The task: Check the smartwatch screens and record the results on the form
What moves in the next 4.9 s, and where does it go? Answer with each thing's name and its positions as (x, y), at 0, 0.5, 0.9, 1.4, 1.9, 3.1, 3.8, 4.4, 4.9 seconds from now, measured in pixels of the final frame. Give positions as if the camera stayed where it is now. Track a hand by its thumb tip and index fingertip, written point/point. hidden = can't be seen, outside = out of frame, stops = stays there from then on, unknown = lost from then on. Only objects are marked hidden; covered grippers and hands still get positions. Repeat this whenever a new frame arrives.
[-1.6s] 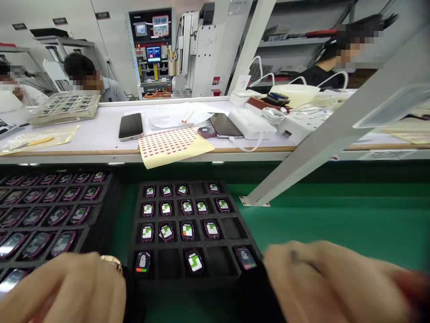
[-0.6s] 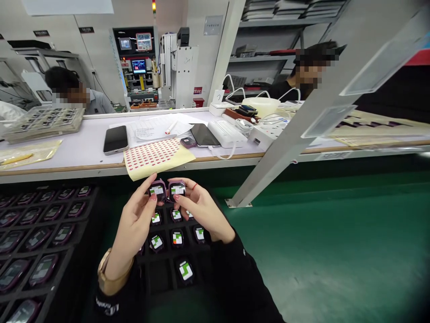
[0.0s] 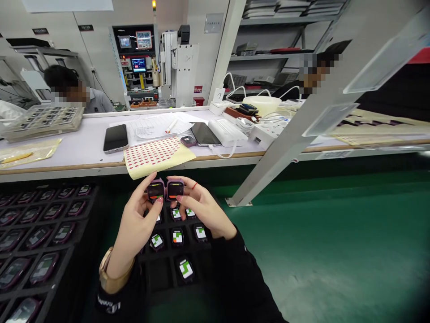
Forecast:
purple smartwatch with blue screen: (156, 189) (155, 190) (156, 190) (153, 189) (110, 186) (118, 135) (141, 158) (135, 170) (136, 174)
purple smartwatch with test screen: (175, 188) (175, 190) (175, 189) (175, 190) (178, 191) (178, 190) (178, 189) (175, 191) (186, 197)
left hand: (164, 197)/(154, 173) (163, 196)/(154, 173) (164, 197)/(155, 173) (163, 196)/(152, 172) (130, 189)/(108, 170) (134, 141)/(116, 115) (156, 166)/(141, 142) (153, 175)/(136, 152) (153, 181)/(132, 155)
right hand: (174, 197)/(167, 178) (175, 201)/(166, 178) (173, 200)/(167, 178) (173, 196)/(167, 178) (176, 193)/(169, 179) (179, 191)/(172, 178) (174, 194)/(169, 176) (174, 190)/(166, 177) (179, 211)/(177, 180)

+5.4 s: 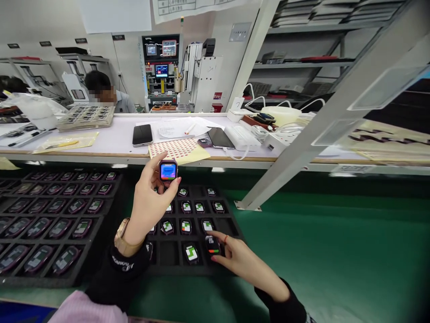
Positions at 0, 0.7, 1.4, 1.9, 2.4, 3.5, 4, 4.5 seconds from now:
purple smartwatch with blue screen: (168, 170) (166, 173) (188, 203) (174, 181) (159, 160) (73, 148) (157, 159) (174, 174)
purple smartwatch with test screen: (212, 244) (212, 249) (212, 254) stops
clear screen protective film: hidden hidden hidden (224, 206) (245, 231) hidden (253, 246) (250, 247)
left hand: (179, 180)/(167, 154) (178, 184)/(166, 158) (194, 222)/(189, 186) (179, 194)/(176, 167) (167, 172)/(160, 148) (94, 148)/(56, 136) (168, 170)/(154, 145) (182, 190)/(176, 160)
right hand: (214, 254)/(207, 231) (213, 252)/(205, 237) (197, 214)/(194, 216) (245, 206)/(241, 212) (250, 232)/(248, 221) unknown

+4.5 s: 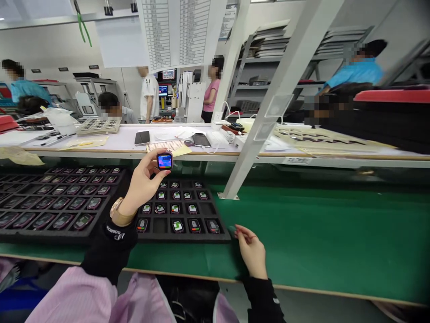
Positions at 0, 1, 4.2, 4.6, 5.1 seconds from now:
purple smartwatch with blue screen: (164, 161) (158, 181) hidden hidden hidden
left hand: (170, 171)/(166, 151) (163, 188)/(157, 171) unknown

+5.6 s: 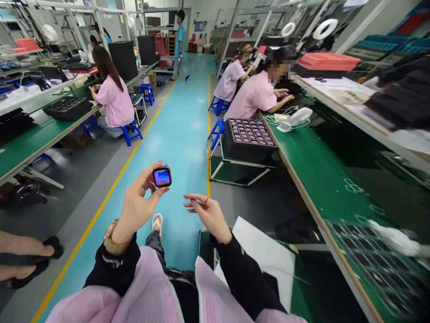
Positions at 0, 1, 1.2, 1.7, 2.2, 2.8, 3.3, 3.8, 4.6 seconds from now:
purple smartwatch with blue screen: (162, 177) (211, 64) (212, 59) (234, 54) (258, 47) (287, 54) (296, 59) stops
left hand: (169, 187)/(162, 163) (214, 66)/(213, 62) (213, 61)/(212, 58) (234, 56)/(236, 52) (257, 50)/(260, 45) (284, 56)/(289, 52) (293, 62)/(298, 58) stops

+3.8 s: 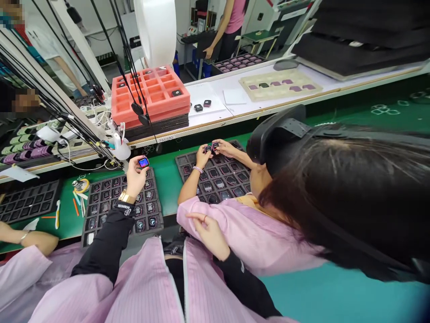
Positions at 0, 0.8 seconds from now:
right hand: (189, 215)/(181, 216) (174, 220)/(163, 225)

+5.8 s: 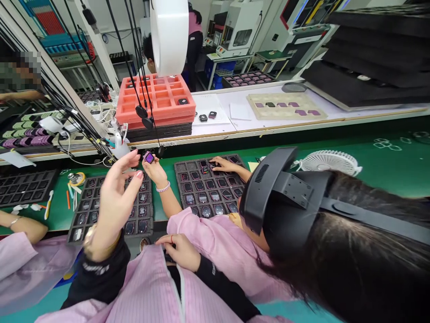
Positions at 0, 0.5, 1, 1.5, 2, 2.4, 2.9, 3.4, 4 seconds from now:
purple smartwatch with blue screen: (149, 158) (146, 160) (144, 160) (176, 196) (174, 200) (156, 173) (147, 159) (123, 183) (154, 236)
left hand: (142, 172)/(135, 153) (149, 166)/(142, 152) (147, 164)/(141, 147) (176, 203)/(184, 181) (174, 207)/(177, 187) (159, 184)/(156, 157) (152, 174)/(147, 142) (123, 200)/(120, 167) (143, 264)/(156, 237)
right hand: (165, 244)/(152, 246) (168, 246)/(155, 248) (167, 238)/(161, 236) (188, 189)/(167, 192) (184, 194)/(163, 201) (166, 210)/(163, 206) (169, 212)/(167, 207) (143, 229)/(146, 222) (148, 273)/(155, 259)

